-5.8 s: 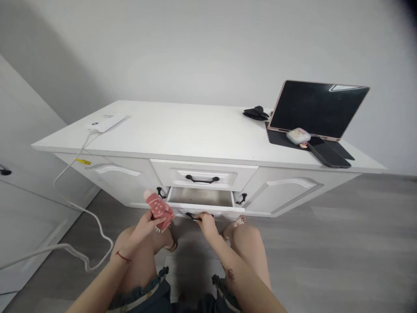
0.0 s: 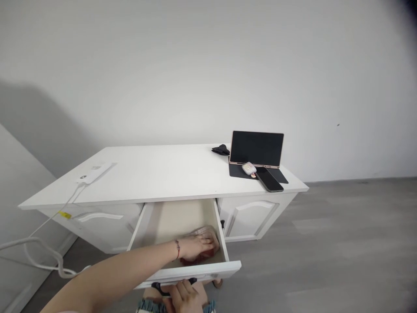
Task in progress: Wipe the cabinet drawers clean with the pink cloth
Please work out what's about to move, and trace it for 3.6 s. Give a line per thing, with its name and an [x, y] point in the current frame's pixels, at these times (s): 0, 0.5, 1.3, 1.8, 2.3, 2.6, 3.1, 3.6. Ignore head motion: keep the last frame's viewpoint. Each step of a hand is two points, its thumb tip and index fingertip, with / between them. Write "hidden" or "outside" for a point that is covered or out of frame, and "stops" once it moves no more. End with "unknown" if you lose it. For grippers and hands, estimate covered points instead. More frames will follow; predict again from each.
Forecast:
pink patterned cloth: [205, 243] [201, 212] [191, 220] [186, 252] [180, 218] [172, 207] [170, 213] [161, 256]
left hand: [206, 257]/[218, 250] [198, 219]/[210, 217] [190, 230]/[196, 215] [173, 276]/[194, 254] [167, 229]/[185, 218] [169, 209]/[176, 199] [163, 219]/[174, 211] [146, 266]/[166, 259]

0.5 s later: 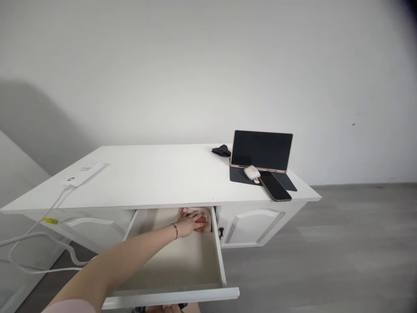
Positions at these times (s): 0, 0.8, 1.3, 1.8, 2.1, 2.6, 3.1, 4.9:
pink patterned cloth: [197, 220] [186, 228] [178, 267] [174, 226] [167, 213] [164, 220] [150, 271] [213, 260]
left hand: [193, 227]/[207, 225] [185, 240]/[192, 223] [162, 296]/[187, 269] [159, 239]/[180, 226] [164, 215]/[171, 204] [156, 226]/[168, 217] [131, 283]/[155, 275] [210, 278]/[219, 277]

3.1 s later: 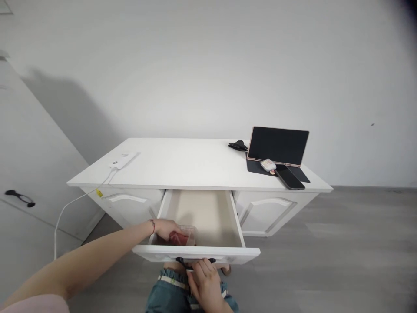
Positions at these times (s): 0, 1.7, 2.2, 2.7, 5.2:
pink patterned cloth: [182, 237] [238, 228] [215, 231] [174, 225] [181, 233]
white drawer with black handle: [195, 257] hidden hidden [197, 222] [197, 220]
left hand: [170, 243]/[186, 240] [237, 240]/[244, 241] [212, 233]/[219, 229] [166, 229]/[179, 225] [184, 227]/[189, 227]

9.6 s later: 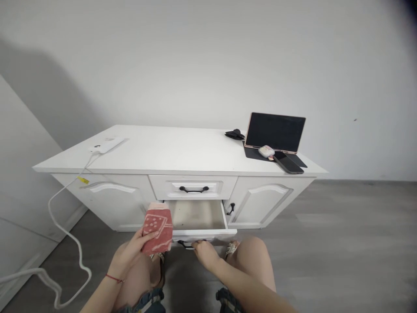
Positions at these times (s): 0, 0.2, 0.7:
pink patterned cloth: [158, 229] [171, 224] [197, 221]
white drawer with black handle: [192, 240] [192, 249] [191, 261]
left hand: [158, 231]/[158, 225] [172, 226]/[170, 219] [189, 228]/[197, 220]
right hand: [198, 249]/[194, 250] [199, 258]/[194, 258] [198, 271]/[195, 273]

